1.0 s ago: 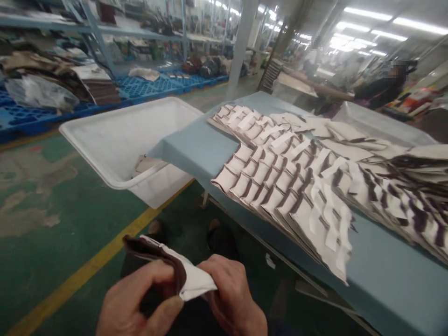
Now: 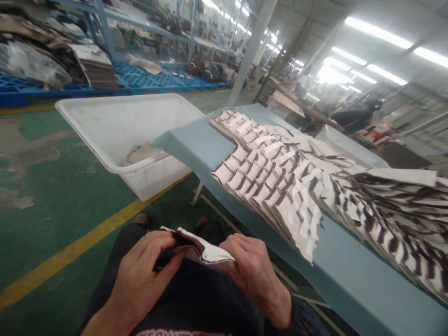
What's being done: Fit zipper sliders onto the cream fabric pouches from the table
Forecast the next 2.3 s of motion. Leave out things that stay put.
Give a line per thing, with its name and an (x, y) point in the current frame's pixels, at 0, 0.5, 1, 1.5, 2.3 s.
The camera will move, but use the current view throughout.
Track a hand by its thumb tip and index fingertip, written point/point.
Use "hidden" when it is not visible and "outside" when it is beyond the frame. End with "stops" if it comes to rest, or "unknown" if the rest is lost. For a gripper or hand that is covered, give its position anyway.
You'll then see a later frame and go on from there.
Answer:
cream fabric pouch with brown lining: (196, 248) (183, 287) (188, 291) (188, 278) (179, 273)
left hand: (178, 245)/(180, 246) (178, 280)/(182, 291) (185, 284)/(183, 309) (188, 266)/(188, 285) (182, 260)/(179, 275)
right hand: (221, 263)/(215, 261) (180, 304)/(196, 287) (163, 297)/(190, 282) (186, 271)/(192, 274) (178, 277)/(186, 283)

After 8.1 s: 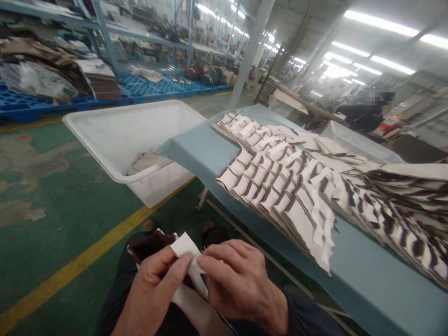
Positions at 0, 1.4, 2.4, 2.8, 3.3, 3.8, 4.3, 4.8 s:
cream fabric pouch with brown lining: (178, 280) (190, 283) (183, 272) (180, 270) (184, 268) (185, 266) (182, 267) (179, 265)
white ribbon strip: (188, 252) (216, 282) (200, 267) (194, 262) stops
right hand: (208, 270)/(193, 260) (224, 285)/(207, 282) (195, 264)/(194, 270) (190, 256)/(190, 264) (191, 257)/(189, 260) (190, 256)/(189, 257) (188, 258)/(187, 261) (190, 251)/(192, 263)

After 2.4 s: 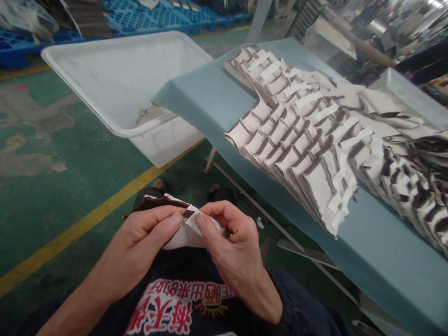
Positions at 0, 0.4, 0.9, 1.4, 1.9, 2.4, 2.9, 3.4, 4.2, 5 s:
cream fabric pouch with brown lining: (178, 224) (176, 222) (180, 220) (182, 219) (179, 219) (176, 217) (173, 220) (185, 240) (202, 258) (202, 250)
white ribbon strip: (197, 220) (192, 215) (190, 212) (192, 211) (195, 213) (194, 214) (196, 216) (202, 238) (203, 286) (195, 271)
left hand: (185, 215)/(197, 225) (183, 214)/(193, 228) (183, 210)/(190, 223) (183, 214)/(192, 221) (184, 217)/(190, 223) (185, 216)/(193, 218) (186, 219)/(193, 229) (176, 214)/(184, 227) (187, 224)/(198, 239) (171, 220)/(189, 220)
right hand: (191, 218)/(191, 223) (186, 209)/(188, 217) (188, 211)/(187, 213) (187, 209)/(187, 210) (185, 211)/(186, 214) (189, 205)/(191, 216) (189, 214)/(187, 207) (191, 203)/(185, 208) (171, 245)/(216, 233) (196, 230)/(212, 235)

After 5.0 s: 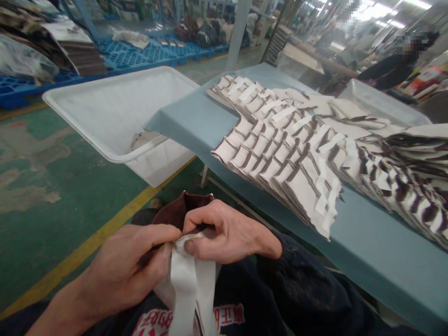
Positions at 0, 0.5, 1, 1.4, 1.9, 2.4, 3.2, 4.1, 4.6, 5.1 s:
cream fabric pouch with brown lining: (190, 266) (186, 270) (190, 272) (187, 280) (189, 283) (184, 284) (185, 281) (176, 285) (171, 280) (183, 275)
white ribbon strip: (184, 287) (177, 295) (182, 298) (188, 304) (184, 316) (177, 322) (175, 314) (168, 314) (141, 290) (112, 265)
left hand: (162, 240)/(180, 238) (157, 248)/(177, 249) unknown
right hand: (183, 246)/(197, 250) (157, 256)/(199, 257) (187, 253)/(193, 261) (198, 248)/(192, 262) (189, 261)/(192, 268) (184, 271)/(182, 273) (180, 270)/(183, 275) (171, 261)/(188, 254) (187, 277)/(201, 239) (190, 260)/(215, 236)

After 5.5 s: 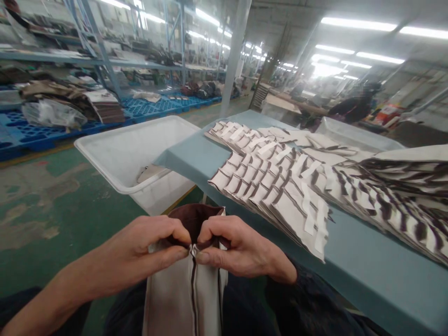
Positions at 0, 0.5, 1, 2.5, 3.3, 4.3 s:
cream fabric pouch with brown lining: (186, 280) (179, 292) (176, 290) (176, 287) (180, 283) (182, 285)
left hand: (182, 243)/(184, 258) (175, 253)/(173, 275) (172, 250)/(167, 272) (183, 252)/(164, 273) unknown
right hand: (181, 273)/(204, 257) (173, 271)/(194, 258) (164, 278)/(192, 256) (172, 261)/(188, 255) (187, 239)/(189, 249) (181, 257)/(190, 257)

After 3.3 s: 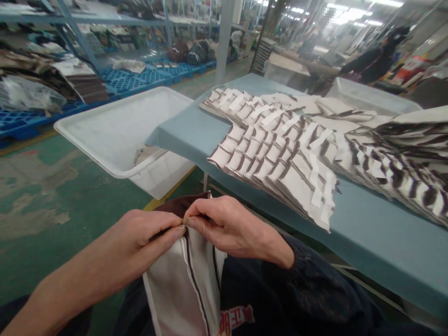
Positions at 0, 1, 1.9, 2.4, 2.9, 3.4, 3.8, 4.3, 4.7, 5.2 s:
cream fabric pouch with brown lining: (182, 269) (185, 271) (187, 274) (181, 282) (174, 280) (183, 272) (169, 277) (164, 276) (175, 269) (205, 272)
right hand: (186, 223)/(189, 233) (182, 241)/(191, 240) (168, 244)/(196, 240) (183, 252)/(193, 262) (186, 252)/(189, 260) (191, 278)/(190, 288) (187, 256)/(193, 259) (178, 274)/(200, 251) (190, 251)/(200, 246) (186, 245)/(203, 244)

